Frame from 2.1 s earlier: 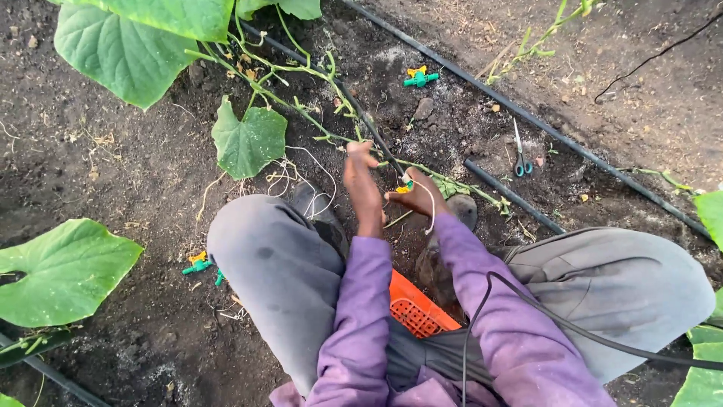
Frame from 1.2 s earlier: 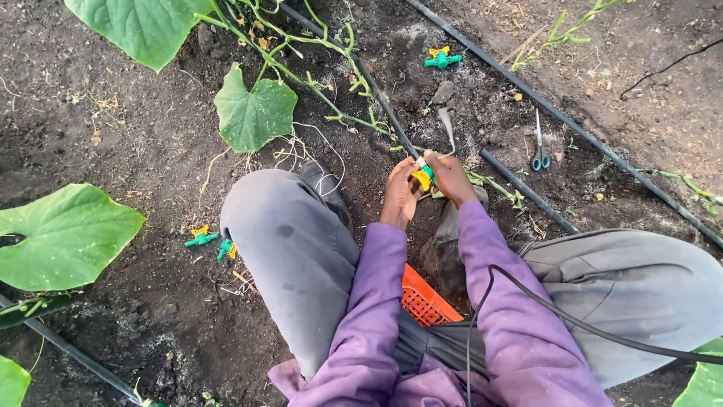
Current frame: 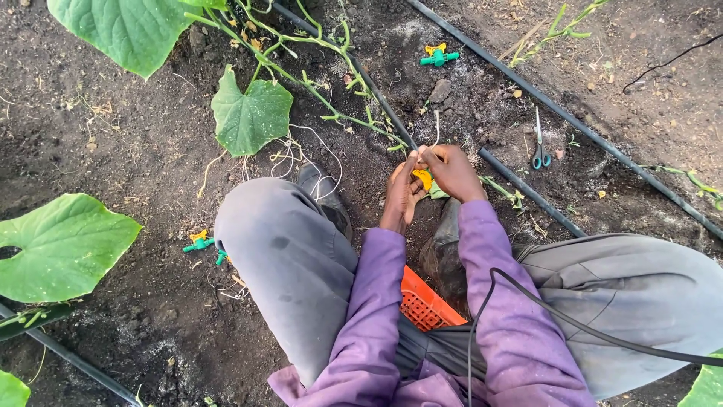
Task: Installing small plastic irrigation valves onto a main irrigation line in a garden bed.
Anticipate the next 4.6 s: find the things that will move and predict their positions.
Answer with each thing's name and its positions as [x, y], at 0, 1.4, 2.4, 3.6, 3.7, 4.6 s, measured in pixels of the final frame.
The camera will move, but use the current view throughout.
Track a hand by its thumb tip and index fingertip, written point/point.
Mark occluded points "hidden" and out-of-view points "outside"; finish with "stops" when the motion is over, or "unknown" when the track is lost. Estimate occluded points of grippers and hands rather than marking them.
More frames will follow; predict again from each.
short white string: [437, 136] [421, 160] [415, 165] [416, 162] [416, 162] [424, 158]
left hand: [414, 155]/[415, 164] [410, 162]/[404, 165] [407, 167]/[407, 166] [408, 171]/[408, 168] [407, 169]/[407, 167] [412, 160]/[415, 160]
right hand: [420, 156]/[422, 174] [427, 153]/[433, 158] [419, 169]/[417, 170] [418, 165]/[424, 160] [423, 159]/[430, 154] [427, 158]/[429, 148]

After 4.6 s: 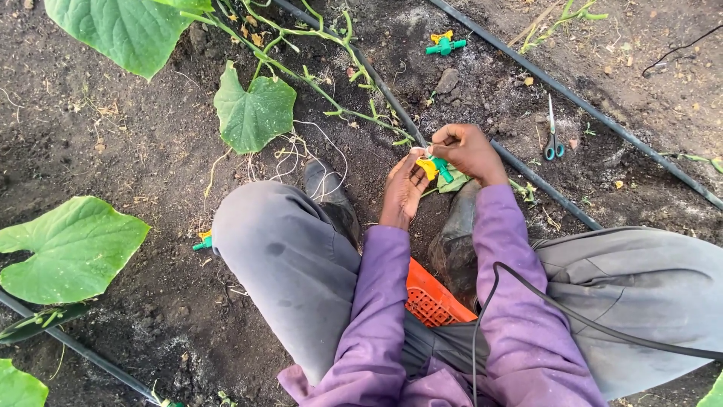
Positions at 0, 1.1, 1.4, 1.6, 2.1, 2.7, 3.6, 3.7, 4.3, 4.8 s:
short white string: [428, 151] [433, 144] [438, 137] [443, 134] [443, 136] [439, 140] [434, 141] [434, 142] [449, 142] [453, 143]
left hand: [416, 153]/[419, 153] [422, 146]/[424, 143] [420, 148]/[419, 140] [418, 151]/[415, 144] [425, 159]/[425, 146] [427, 156]/[425, 144] [428, 158]/[424, 145] [428, 157]/[425, 146] [425, 157]/[425, 144] [431, 159]/[432, 142]
right hand: [431, 151]/[433, 141] [442, 138]/[444, 129] [452, 129]/[453, 125] [459, 122]/[462, 120] [455, 123]/[460, 121] [452, 133]/[454, 129] [447, 141]/[449, 134] [448, 140]/[449, 134] [486, 120]/[491, 116] [472, 132]/[487, 130]

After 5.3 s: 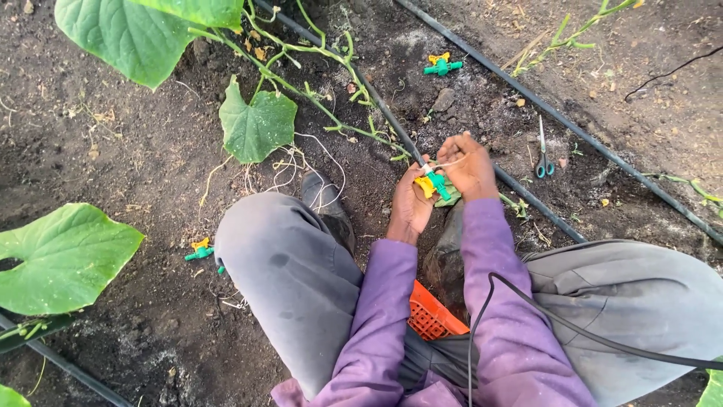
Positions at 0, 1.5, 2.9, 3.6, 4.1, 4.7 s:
left hand: [424, 170]/[427, 158] [423, 165]/[427, 164] [439, 155]/[431, 158] [427, 166]/[431, 174] [429, 160]/[435, 171] [429, 160]/[424, 170]
right hand: [465, 134]/[458, 141] [465, 117]/[458, 123] [458, 129]/[449, 133] [454, 118]/[453, 127] [457, 118]/[439, 130] [451, 118]/[446, 121]

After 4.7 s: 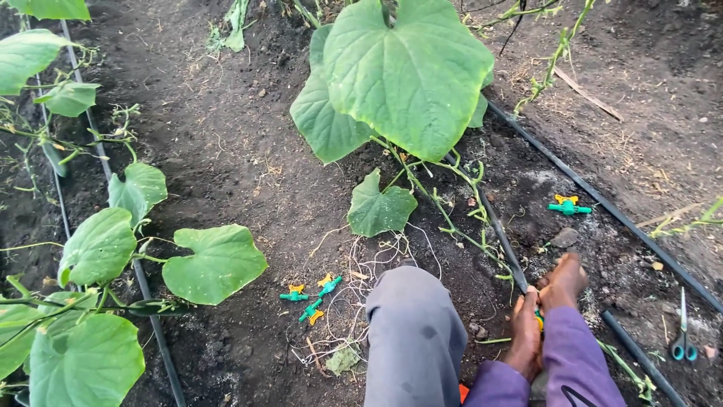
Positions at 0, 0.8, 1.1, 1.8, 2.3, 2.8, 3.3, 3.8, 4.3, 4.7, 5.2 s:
green and yellow plastic valve: [539, 319] [538, 329] [538, 325] hidden hidden [546, 316] [569, 312] [582, 301] [565, 304] [565, 305] [567, 310]
short white string: hidden [545, 267] [555, 267] hidden hidden hidden [577, 288] [576, 280] [580, 280] [583, 280] [545, 277]
black irrigation hose: [483, 203] [484, 209] [482, 204] [479, 196] [472, 194] [476, 198] [489, 208] [494, 204] [495, 203] [499, 207] [501, 208]
left hand: [533, 289]/[523, 296] [523, 288]/[530, 302] [521, 284]/[528, 299] [523, 278]/[537, 297] [520, 292]/[528, 303] [532, 288]/[542, 300] [558, 293]/[556, 288] [572, 289]/[564, 277] [553, 292]/[550, 277] [551, 292]/[543, 277] [556, 285]/[557, 290]
right hand: [567, 256]/[561, 257] [549, 255]/[542, 259] [559, 260]/[545, 266] [560, 252]/[565, 260] [561, 255]/[558, 263] [573, 249]/[570, 258] [569, 266]/[585, 281] [594, 279]/[606, 298] [602, 280]/[609, 297] [596, 265]/[592, 272] [558, 275]/[552, 282]

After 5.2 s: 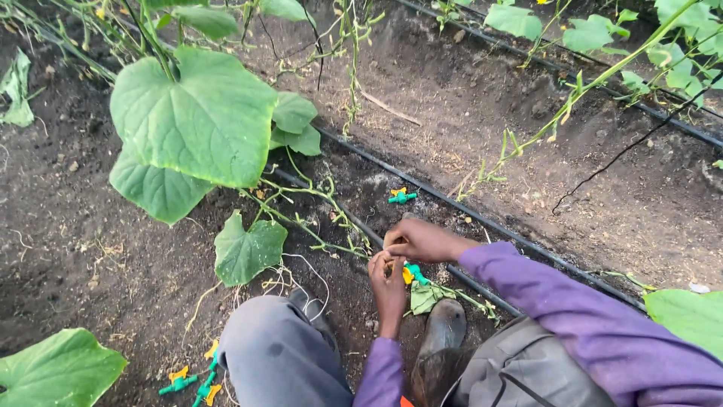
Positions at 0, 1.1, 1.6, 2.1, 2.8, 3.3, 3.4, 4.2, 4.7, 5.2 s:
green and yellow plastic valve: [412, 274] [392, 288] [383, 294] [384, 296] [391, 294] [394, 297] [396, 295] [398, 295] [399, 300] [399, 292]
short white string: [386, 253] [385, 273] [380, 280] [382, 280] [386, 279] stops
left hand: [399, 257]/[402, 261] [379, 274]/[379, 279] [371, 280]/[374, 276] [376, 282]/[372, 273] [386, 281]/[381, 283] [389, 283]/[381, 288] [389, 283]/[383, 287] [386, 286]/[386, 290] [389, 284]/[385, 289] [388, 281]/[382, 275]
right hand: [394, 249]/[392, 256] [392, 278]/[384, 276] [386, 284]/[383, 277] [385, 281]/[391, 276] [390, 278]/[394, 274] [385, 279]/[391, 277] [385, 278]/[391, 275] [391, 283]/[392, 272] [390, 283]/[390, 275] [396, 283]/[397, 271]

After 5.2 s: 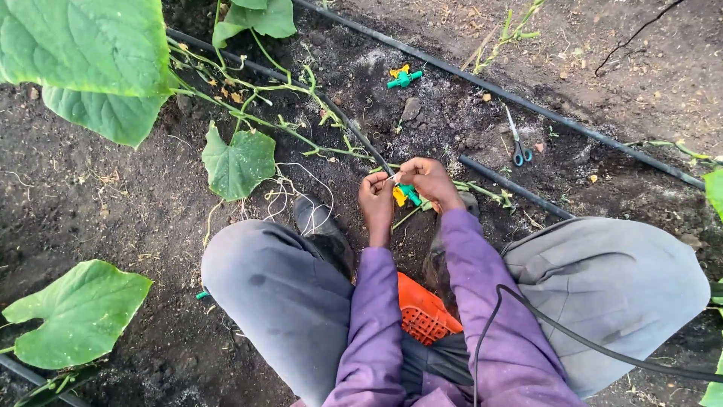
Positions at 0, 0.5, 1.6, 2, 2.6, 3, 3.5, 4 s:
right hand: [399, 184]/[401, 170] [401, 181]/[400, 171] [399, 182]/[398, 180] [400, 179]/[399, 180] [408, 175]/[405, 177] [408, 170]/[406, 171] [412, 176]/[411, 179] [407, 168]/[410, 168]

